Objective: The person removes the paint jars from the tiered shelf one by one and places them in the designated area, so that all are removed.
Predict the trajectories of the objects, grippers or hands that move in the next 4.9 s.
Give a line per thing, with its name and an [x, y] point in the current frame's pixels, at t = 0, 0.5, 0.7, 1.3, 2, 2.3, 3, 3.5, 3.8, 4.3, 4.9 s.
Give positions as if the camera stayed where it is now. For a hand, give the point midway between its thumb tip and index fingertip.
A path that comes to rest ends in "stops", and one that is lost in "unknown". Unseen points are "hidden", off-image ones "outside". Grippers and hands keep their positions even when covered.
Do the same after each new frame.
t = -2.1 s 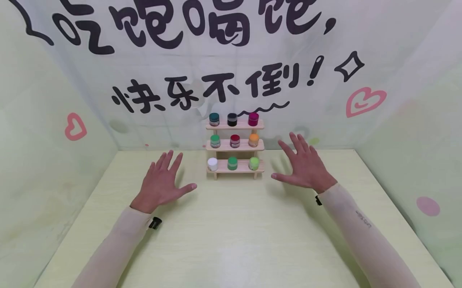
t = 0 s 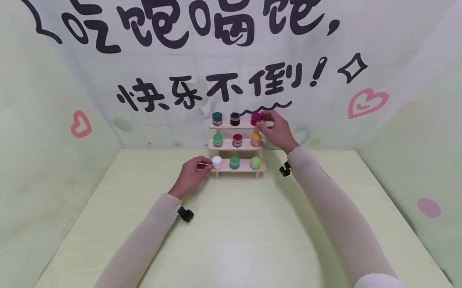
magenta paint jar: [256, 119] [256, 120] [259, 118] [272, 121] [283, 138] [287, 146] [288, 157] [287, 161] stops
right hand: [260, 117] [257, 119] [259, 117] [272, 120] [285, 136] [287, 143] [288, 156] [287, 159] [287, 159] [286, 151] [275, 139]

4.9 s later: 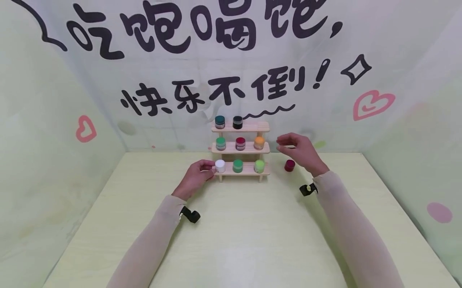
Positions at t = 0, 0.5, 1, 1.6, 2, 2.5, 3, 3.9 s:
black paint jar: [238, 122] [238, 122] [238, 122] [237, 122] [240, 122] [251, 125] [270, 141] [296, 156]
right hand: [279, 143] [261, 131] [248, 121] [239, 119] [240, 119] [251, 123] [271, 137] [299, 153]

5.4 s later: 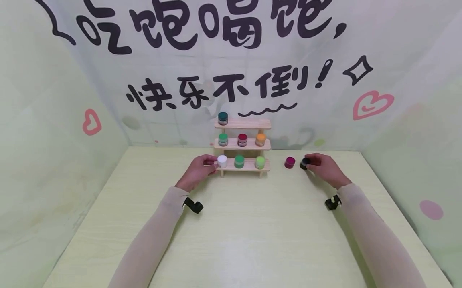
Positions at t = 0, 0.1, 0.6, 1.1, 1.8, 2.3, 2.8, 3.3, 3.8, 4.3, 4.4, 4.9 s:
right hand: [307, 161] [307, 162] [309, 156] [303, 147] [287, 139] [274, 134] [255, 125] [239, 120] [227, 116] [222, 116] [223, 116] [229, 118]

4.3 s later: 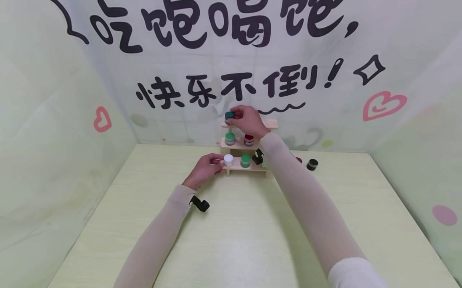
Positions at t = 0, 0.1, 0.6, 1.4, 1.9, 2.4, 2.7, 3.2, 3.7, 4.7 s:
dark teal paint jar: [230, 117] [231, 117] [237, 120] [257, 132] [277, 137] [290, 143] [300, 150] [317, 154] [331, 156] [330, 166]
right hand: [230, 115] [230, 115] [236, 117] [258, 130] [276, 135] [291, 141] [301, 147] [319, 152] [332, 155] [332, 164]

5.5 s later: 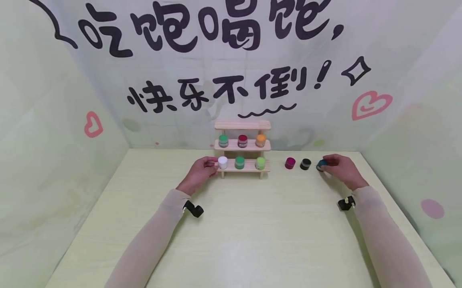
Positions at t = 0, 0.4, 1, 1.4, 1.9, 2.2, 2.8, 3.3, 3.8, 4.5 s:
orange paint jar: [261, 141] [261, 141] [261, 141] [261, 141] [261, 141] [261, 141] [261, 140] [263, 142] [269, 145] [278, 153]
right hand: [324, 162] [327, 154] [315, 142] [300, 140] [282, 138] [271, 140] [261, 138] [262, 140] [269, 142] [278, 152]

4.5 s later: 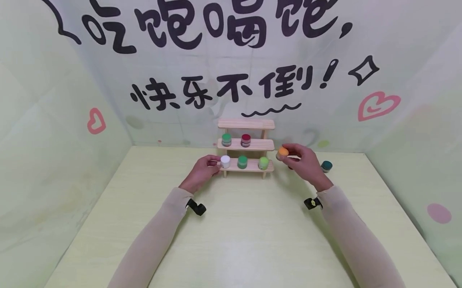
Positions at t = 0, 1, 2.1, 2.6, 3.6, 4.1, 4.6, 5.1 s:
orange paint jar: [282, 154] [300, 174] [297, 178] [297, 178] [297, 178] [297, 178] hidden hidden
right hand: [282, 152] [299, 174] [303, 168] [298, 163] [277, 151] [266, 146] [257, 140] [247, 138]

